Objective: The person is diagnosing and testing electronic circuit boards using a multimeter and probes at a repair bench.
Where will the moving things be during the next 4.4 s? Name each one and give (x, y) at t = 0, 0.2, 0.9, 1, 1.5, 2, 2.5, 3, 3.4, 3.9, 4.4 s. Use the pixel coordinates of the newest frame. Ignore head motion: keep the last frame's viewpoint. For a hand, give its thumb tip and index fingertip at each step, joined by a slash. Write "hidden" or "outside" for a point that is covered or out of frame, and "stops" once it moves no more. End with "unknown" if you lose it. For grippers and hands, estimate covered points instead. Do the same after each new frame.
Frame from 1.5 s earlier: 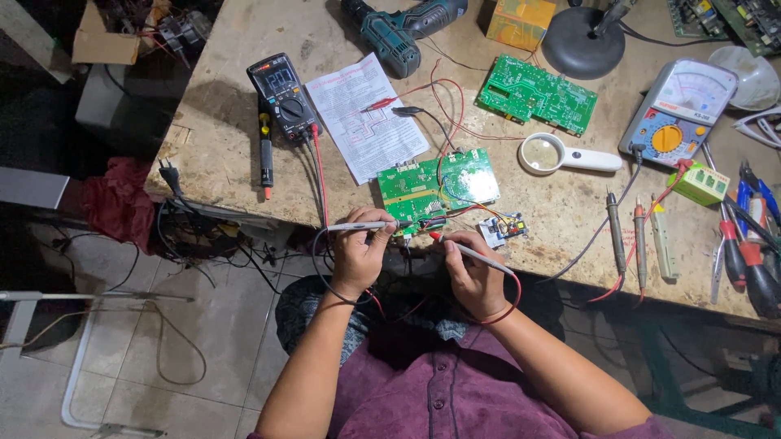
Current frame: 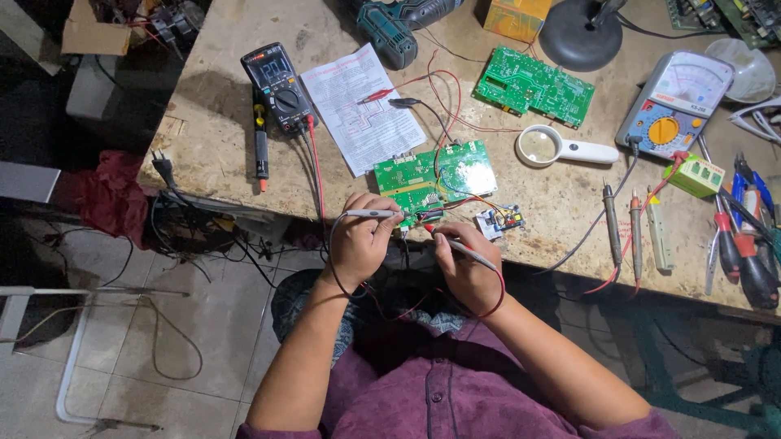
grey multimeter probe with black lead: (373, 213) (378, 209) (382, 207) (386, 207) (410, 195) (410, 194) (412, 194) (411, 194) (413, 195) (401, 192) (403, 194)
left hand: (404, 212)/(398, 213) (406, 209)/(400, 211) (409, 210)/(401, 211) (410, 211)/(402, 212) (423, 207)/(409, 207) (425, 207)/(409, 207) (424, 209)/(406, 208) (425, 206)/(408, 208) (426, 210)/(408, 209) (416, 206)/(408, 202) (419, 206)/(411, 204)

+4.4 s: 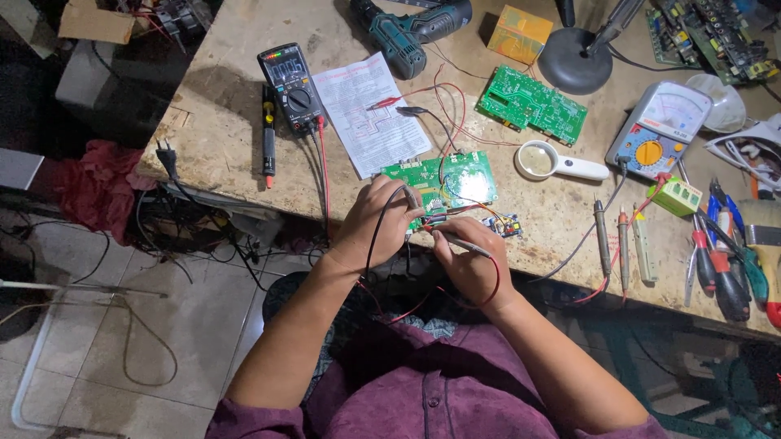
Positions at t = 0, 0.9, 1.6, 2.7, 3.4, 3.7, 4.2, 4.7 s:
grey multimeter probe with black lead: (410, 196) (420, 199) (423, 194) (422, 194) (429, 194) (427, 197) (428, 197) (416, 193)
grey multimeter probe with red lead: (464, 244) (457, 228) stops
right hand: (435, 233)/(434, 231) (431, 227)/(432, 222) (434, 223)/(432, 215) (435, 229)/(433, 221) (437, 227)/(431, 207) (432, 226)/(430, 218) stops

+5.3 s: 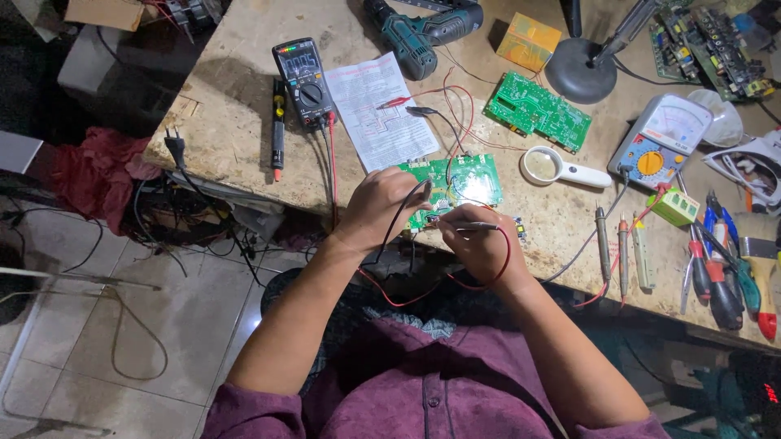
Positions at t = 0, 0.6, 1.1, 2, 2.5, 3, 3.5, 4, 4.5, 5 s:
grey multimeter probe with black lead: (427, 190) (434, 190) (444, 206) (454, 212) stops
black two-pin power plug: (174, 146) (174, 146) (174, 146) (174, 146) (174, 146) (174, 145) (214, 226) (203, 212) (206, 206) (197, 214)
left hand: (431, 198)/(416, 201) (434, 199)/(426, 204) (432, 205)/(436, 198) (429, 205)/(433, 207) (301, 138)/(297, 125) (173, 150)/(164, 148) (211, 230)/(209, 226) (202, 214)/(204, 212) (209, 206)/(207, 204) (211, 207)/(202, 206)
right hand: (443, 229)/(442, 219) (442, 226)/(445, 197) (436, 215)/(444, 210) (430, 217)/(431, 206) stops

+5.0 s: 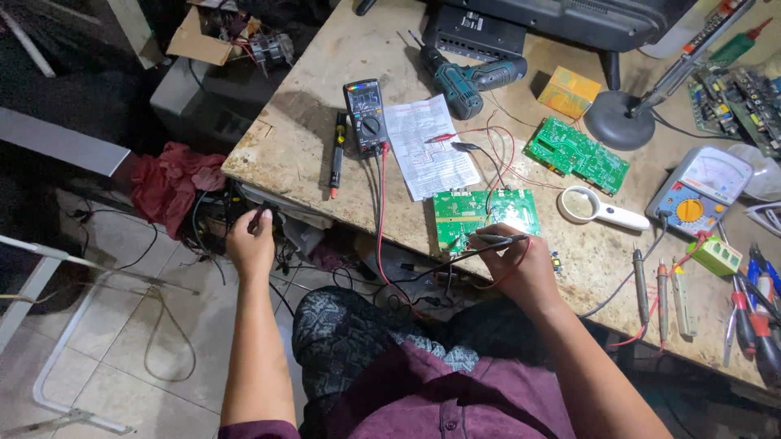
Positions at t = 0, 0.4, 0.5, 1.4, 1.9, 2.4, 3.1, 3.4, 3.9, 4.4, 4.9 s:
black two-pin power plug: (256, 221) (256, 221) (255, 222) (256, 221) (253, 223) (214, 176) (282, 142) (281, 145) (282, 149) stops
left hand: (268, 216)/(260, 215) (268, 215)/(263, 217) (268, 215)/(263, 217) (266, 215)/(262, 217) (261, 216)/(258, 218) (217, 181)/(206, 176) (283, 148)/(275, 142) (287, 151)/(274, 142) (290, 153)/(272, 144) stops

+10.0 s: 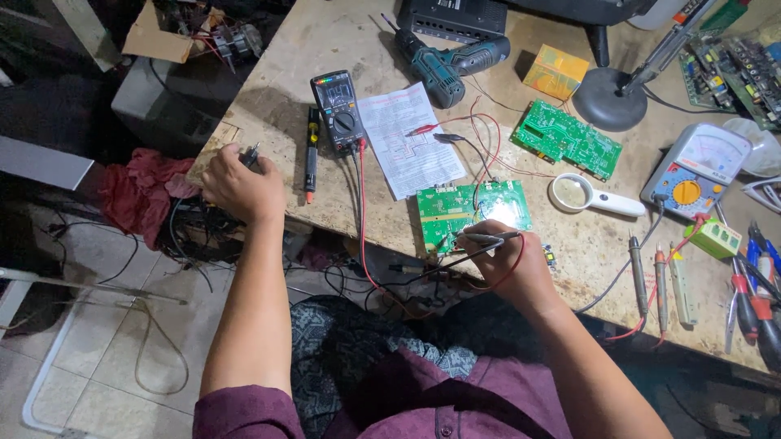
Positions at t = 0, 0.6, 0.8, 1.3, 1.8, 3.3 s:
grey multimeter probe with black lead: (486, 238) (485, 238) (486, 239) (509, 286) (548, 276) (395, 164)
grey multimeter probe with red lead: (483, 246) (483, 247) (483, 248) (542, 337) (582, 322) (425, 152)
black two-pin power plug: (249, 157) (249, 158) (248, 157) (254, 151) (254, 158) (377, 156)
left hand: (260, 164)/(237, 148) (260, 164)/(237, 147) (258, 166)/(236, 148) (258, 157)/(249, 143) (262, 160)/(247, 145) (400, 163)/(399, 158)
right hand: (462, 241)/(461, 232) (463, 241)/(460, 231) (466, 241)/(461, 233) (505, 303)/(504, 288) (539, 279)/(541, 268) (410, 174)/(414, 174)

